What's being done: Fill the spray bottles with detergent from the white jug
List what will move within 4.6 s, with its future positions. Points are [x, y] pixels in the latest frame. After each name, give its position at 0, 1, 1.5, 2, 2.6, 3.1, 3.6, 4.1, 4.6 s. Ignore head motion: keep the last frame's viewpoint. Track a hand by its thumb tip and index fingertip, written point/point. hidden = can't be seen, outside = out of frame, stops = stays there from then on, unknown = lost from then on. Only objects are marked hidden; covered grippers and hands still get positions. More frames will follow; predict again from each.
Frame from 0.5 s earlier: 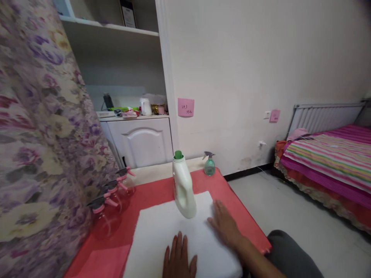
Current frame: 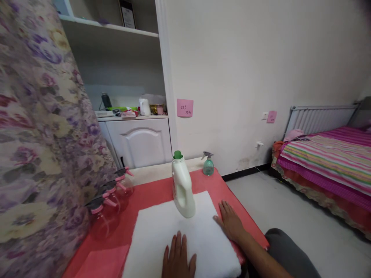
left hand: [188, 254]/[185, 238] [190, 255]/[186, 238] [189, 256]/[186, 238] [189, 255]/[186, 238] [189, 256]/[186, 239] [189, 259]/[186, 240] [168, 270]/[162, 250] [159, 276]/[153, 254] outside/[142, 263]
right hand: [215, 217]/[221, 204] [219, 231]/[225, 215] [228, 212]/[234, 201] [225, 209]/[231, 199] [198, 229]/[204, 212] [195, 250]/[199, 226] [203, 249]/[208, 226] [197, 270]/[200, 241] [209, 275]/[211, 245]

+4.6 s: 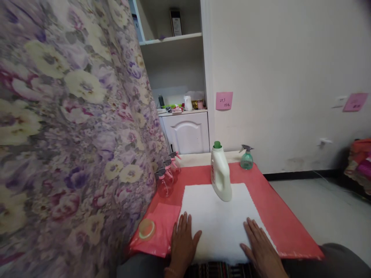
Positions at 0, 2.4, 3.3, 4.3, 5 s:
clear pink spray bottle body: [165, 188] [228, 228] [234, 239] [230, 240] [230, 239]
grey and pink spray head with tube: [161, 173] [217, 204] [220, 208] [216, 206] [216, 206]
left hand: [196, 230]/[189, 216] [235, 237]/[222, 214] [225, 213]/[226, 201] [224, 216]/[227, 213] [228, 215]/[226, 210]
right hand: [242, 244]/[245, 224] [234, 246]/[232, 212] [251, 260]/[226, 221] [243, 265]/[226, 221] [243, 265]/[227, 219]

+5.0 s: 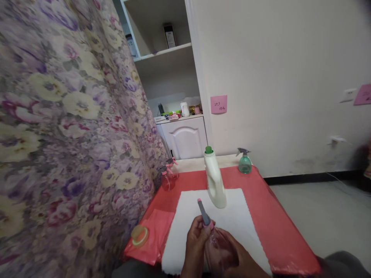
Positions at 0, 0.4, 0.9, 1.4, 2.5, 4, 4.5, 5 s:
clear pink spray bottle body: [219, 250] [220, 251] [221, 249] [218, 248] [218, 248] [222, 235] stops
grey and pink spray head with tube: [205, 215] [203, 214] [204, 212] [198, 208] [198, 212] [156, 199] [159, 202] [159, 203]
left hand: [210, 226]/[210, 220] [211, 224]/[211, 220] [209, 222]/[207, 215] [202, 215]/[204, 209] [205, 220]/[206, 214] [162, 200]/[159, 198] [159, 200]/[161, 201] unknown
right hand: outside/[214, 229] outside/[214, 230] [223, 275]/[217, 227] [233, 249]/[216, 235] [229, 277]/[212, 235] [227, 248]/[226, 224] unknown

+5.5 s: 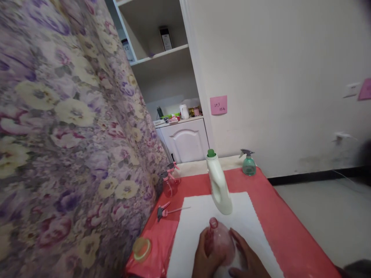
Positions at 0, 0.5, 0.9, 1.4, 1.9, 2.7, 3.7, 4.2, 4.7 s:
clear pink spray bottle body: [220, 242] [204, 215] [204, 215] [204, 215] [204, 215] [204, 215] [204, 216] [206, 216] [208, 216]
left hand: [224, 252]/[213, 228] [205, 223]/[195, 211] [202, 233]/[193, 217] [200, 237]/[193, 223] [199, 236]/[193, 223] [198, 248]/[192, 230] [202, 221]/[197, 206] unknown
right hand: [231, 268]/[230, 233] [233, 249]/[232, 227] [228, 250]/[231, 225] [237, 246]/[243, 226] [229, 242]/[235, 222] [229, 255]/[233, 232] unknown

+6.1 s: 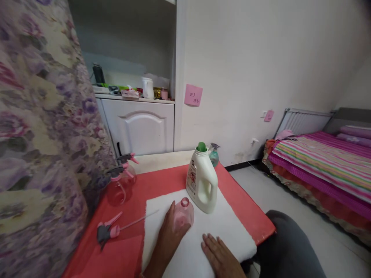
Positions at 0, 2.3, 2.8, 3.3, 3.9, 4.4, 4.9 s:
left hand: [184, 221]/[174, 203] [142, 243]/[153, 216] [131, 224]/[145, 202] [145, 220]/[148, 216] [144, 227]/[151, 223] [145, 227]/[151, 222] [151, 224]/[154, 222]
right hand: outside/[201, 246] [147, 240]/[147, 209] [122, 238]/[142, 204] [181, 243]/[176, 226] outside unknown

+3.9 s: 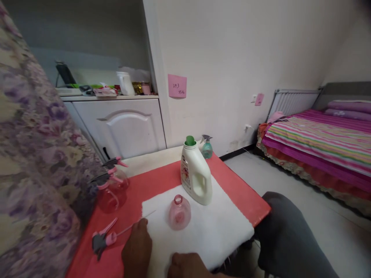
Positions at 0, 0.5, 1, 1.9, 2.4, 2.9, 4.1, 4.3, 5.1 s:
white detergent jug with green spout: [195, 173] [195, 173] [195, 173] [195, 173] [195, 177] [195, 177] [223, 190] [221, 189] [218, 187]
left hand: [140, 231]/[147, 224] [141, 230]/[148, 224] [147, 227]/[151, 223] [171, 213]/[168, 202] [182, 205]/[180, 195] [179, 202]/[179, 198] stops

